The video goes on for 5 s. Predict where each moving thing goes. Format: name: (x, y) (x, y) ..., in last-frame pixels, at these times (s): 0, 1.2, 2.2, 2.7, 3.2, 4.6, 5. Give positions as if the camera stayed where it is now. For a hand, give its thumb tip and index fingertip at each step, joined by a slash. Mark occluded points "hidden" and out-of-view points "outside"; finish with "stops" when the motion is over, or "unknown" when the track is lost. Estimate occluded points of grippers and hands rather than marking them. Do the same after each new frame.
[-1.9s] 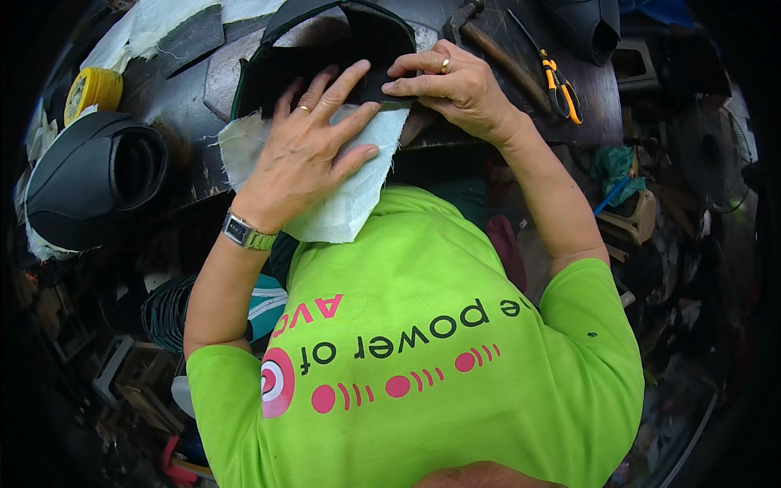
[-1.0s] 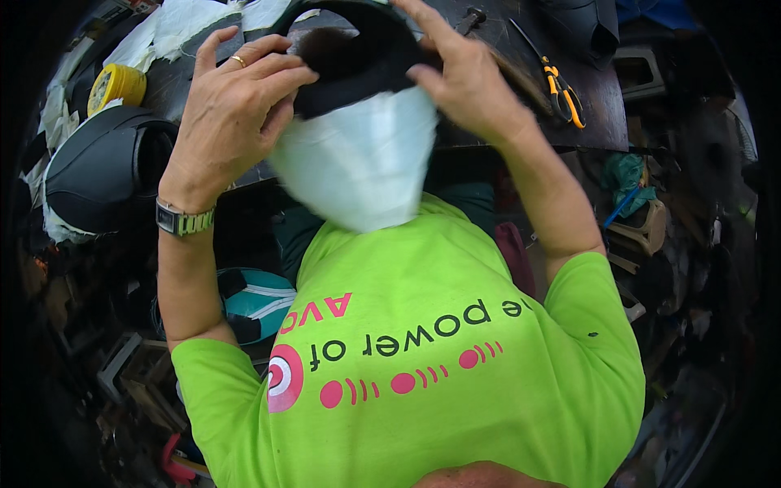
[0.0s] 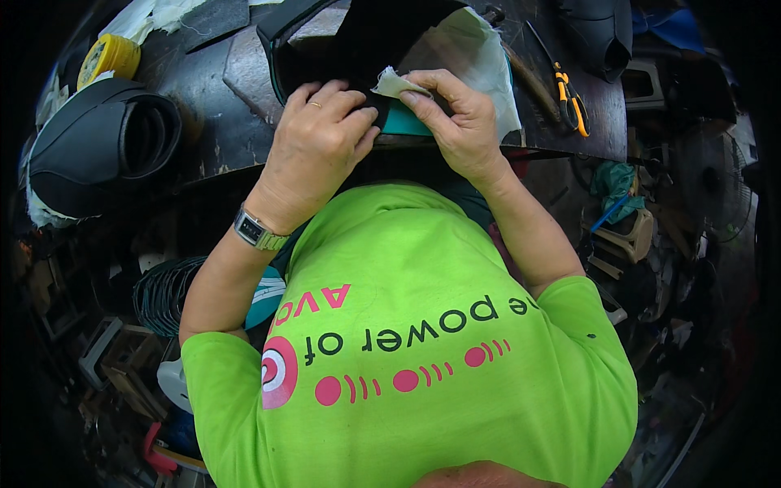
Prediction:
black shoe upper with white cloth lining: (390, 55) (390, 61) (394, 72) (389, 71) (393, 60) (374, 88) (367, 93)
wooden-handled hammer: (525, 73) (525, 73) (510, 47) (506, 39) (398, 100) (418, 96) (397, 37)
left hand: (364, 134)/(370, 110) (329, 74)/(324, 71) (363, 160)/(382, 108) (342, 9)/outside (311, 32)/outside (360, 11)/outside outside
right hand: (406, 99)/(402, 84) (406, 100)/(398, 88) (546, 75)/(533, 62) (514, 55)/(518, 42) (411, 130)/(401, 84) (417, 122)/(413, 91) (401, 71)/(394, 28)

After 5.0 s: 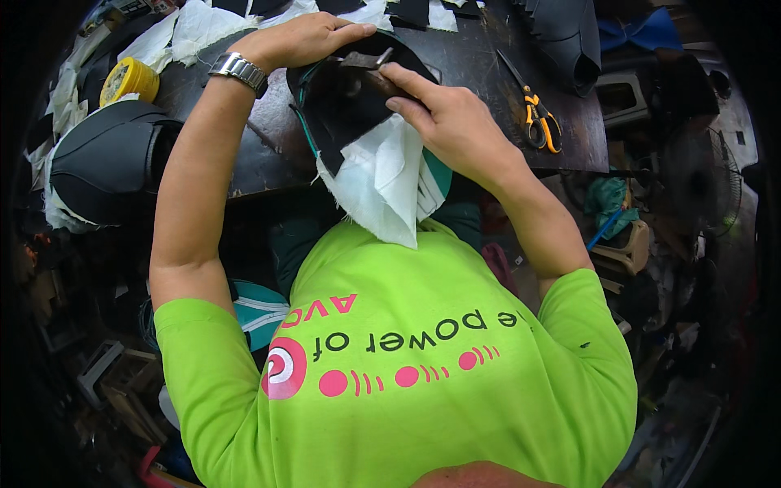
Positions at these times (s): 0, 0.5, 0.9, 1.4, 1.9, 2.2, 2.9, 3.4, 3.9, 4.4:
black shoe upper with white cloth lining: (362, 128) (343, 137) (345, 137) (330, 144) (332, 144) (332, 147) (336, 133) (367, 87) (361, 96) (355, 103)
wooden-handled hammer: (384, 77) (366, 88) (451, 156) (379, 78) (441, 131) (363, 113) (399, 123) (483, 103) (497, 112) (497, 112)
left hand: (366, 35)/(363, 33) (362, 36)/(339, 39) (366, 42)/(327, 44) (367, 41)/(334, 41) (373, 39)/(335, 41) (367, 40)/(352, 37) (320, 32)/(319, 27) (422, 192)/(453, 166) (284, 137)/(270, 109) (333, 133)/(336, 108)
right hand: (389, 106)/(382, 69) (376, 111)/(371, 84) (452, 175)/(440, 138) (389, 104)/(383, 74) (444, 155)/(437, 119) (379, 138)/(373, 105) (410, 146)/(402, 113) (488, 118)/(494, 93) (383, 198)/(380, 171) (403, 212)/(392, 182)

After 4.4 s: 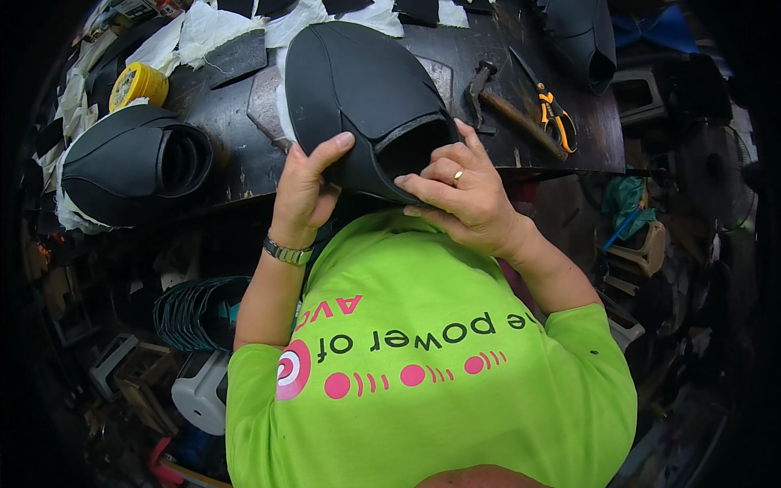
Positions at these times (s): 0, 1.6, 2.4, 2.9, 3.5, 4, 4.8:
black shoe upper with white cloth lining: (364, 104) (388, 128) (393, 126) (360, 86) (353, 99) (151, 164) (134, 162)
wooden-handled hammer: (510, 112) (408, 90) (397, 81) (562, 77) (564, 104) stops
left hand: (342, 134)/(346, 109) (352, 161)/(363, 151) (345, 164)/(351, 159) (301, 134)/(310, 106) (279, 110)/(301, 97) (89, 162)/(91, 146) (88, 153)/(76, 158)
right hand: (414, 213)/(402, 184) (412, 139)/(403, 86) (416, 113)/(405, 78) (563, 97)/(570, 78) (385, 233)/(375, 187) (284, 186)/(259, 186) (225, 182)/(180, 120)

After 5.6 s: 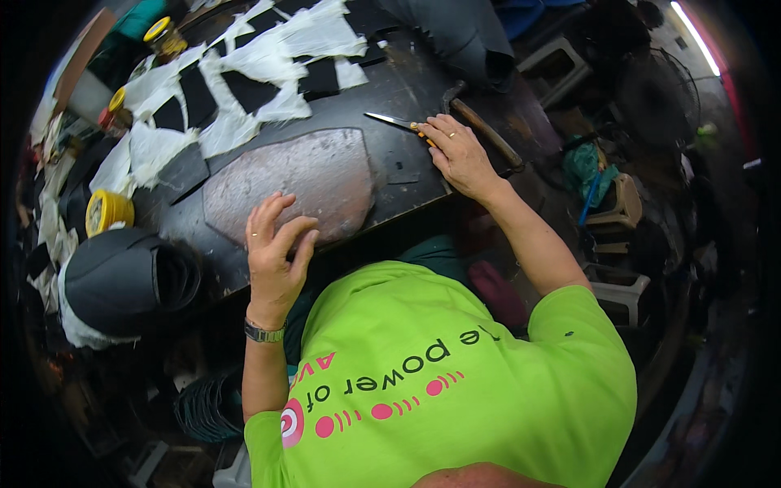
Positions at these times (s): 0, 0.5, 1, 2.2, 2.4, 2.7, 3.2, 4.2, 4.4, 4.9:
orange and black scissors: (417, 129) (434, 133) (434, 133) (434, 133) (434, 133) (436, 133) (430, 145) (427, 210) (428, 231) (404, 227)
black shoe upper with teal interior: (473, 46) (477, 42) (488, 103) (321, 196) (290, 186) (298, 188) (304, 198) (309, 207) stops
left hand: (311, 236)/(305, 216) (345, 255)/(331, 195) (352, 214)/(312, 122) (250, 221)/(271, 208) (284, 251)/(292, 231) (320, 246)/(323, 218) (313, 216)/(333, 184) (328, 194)/(329, 190) (330, 193)/(330, 189) (337, 189)/(339, 184)
right hand: (430, 153)/(421, 128) (486, 99)/(493, 85) (553, 38)/(526, 5) (454, 156)/(444, 127) (471, 138)/(469, 116) (465, 134)/(469, 120) (451, 174)/(436, 142) (446, 241)/(433, 205) (457, 266)/(441, 216) (427, 261)/(414, 224)

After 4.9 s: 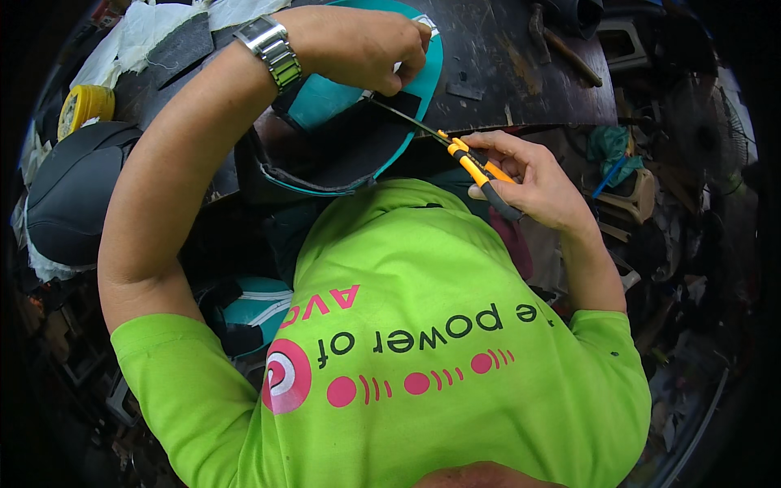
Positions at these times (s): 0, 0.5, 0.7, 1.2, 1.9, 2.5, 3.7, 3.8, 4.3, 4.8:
orange and black scissors: (458, 148) (454, 151) (456, 149) (457, 149) (474, 95) (392, 47) (445, 85) (445, 154) (461, 192) (457, 176)
black shoe upper with teal interior: (348, 100) (351, 104) (351, 104) (351, 104) (338, 89) (297, 107) (296, 127) (296, 126) (297, 130) (302, 132)
left hand: (382, 84)/(386, 78) (389, 87)/(389, 83) (392, 87)/(389, 85) (390, 85)/(384, 83) (368, 191)/(397, 153) (351, 133)/(350, 102) (335, 149)/(340, 139) (338, 150)/(342, 139) (348, 170)/(354, 157) (355, 181)/(362, 165)
right hand: (473, 194)/(464, 147) (463, 196)/(459, 153) (463, 194)/(456, 151) (463, 198)/(455, 149) (478, 141)/(475, 92) (384, 83)/(383, 45) (459, 136)/(427, 85) (510, 187)/(441, 148) (504, 203)/(457, 196) (494, 196)/(455, 180)

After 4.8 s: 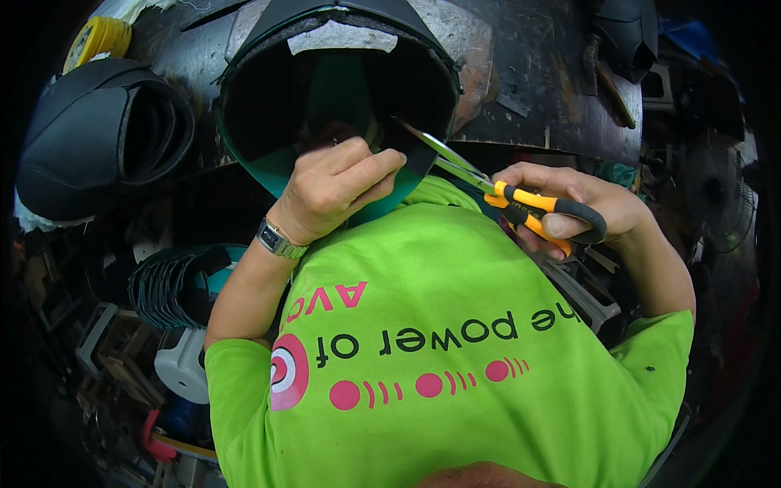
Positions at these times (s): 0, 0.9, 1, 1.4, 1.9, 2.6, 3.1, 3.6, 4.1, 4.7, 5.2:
orange and black scissors: (500, 194) (489, 201) (490, 203) (489, 202) (477, 195) (500, 138) (513, 34) (496, 0) (511, 4) outside outside
black shoe upper with teal interior: (338, 107) (353, 110) (355, 111) (361, 112) (344, 111) (316, 121) (401, 70) (404, 109) (402, 109) (390, 107) (389, 101)
left hand: (384, 171)/(399, 157) (395, 170)/(404, 158) (395, 170)/(404, 158) (392, 171)/(405, 161) (369, 173)/(385, 164) (218, 204)/(200, 184) (318, 149)/(297, 113) (424, 30)/(474, 19) (419, 32)/(453, 25) (410, 22)/(435, 13) (409, 27)/(421, 20)
right hand: (537, 224)/(489, 193) (510, 248)/(479, 196) (503, 253)/(480, 198) (499, 251)/(487, 204) (490, 241)/(474, 197) (477, 205)/(486, 119) (482, 76)/(502, 20) (479, 51)/outside (485, 54)/outside (467, 39)/outside (452, 34)/outside

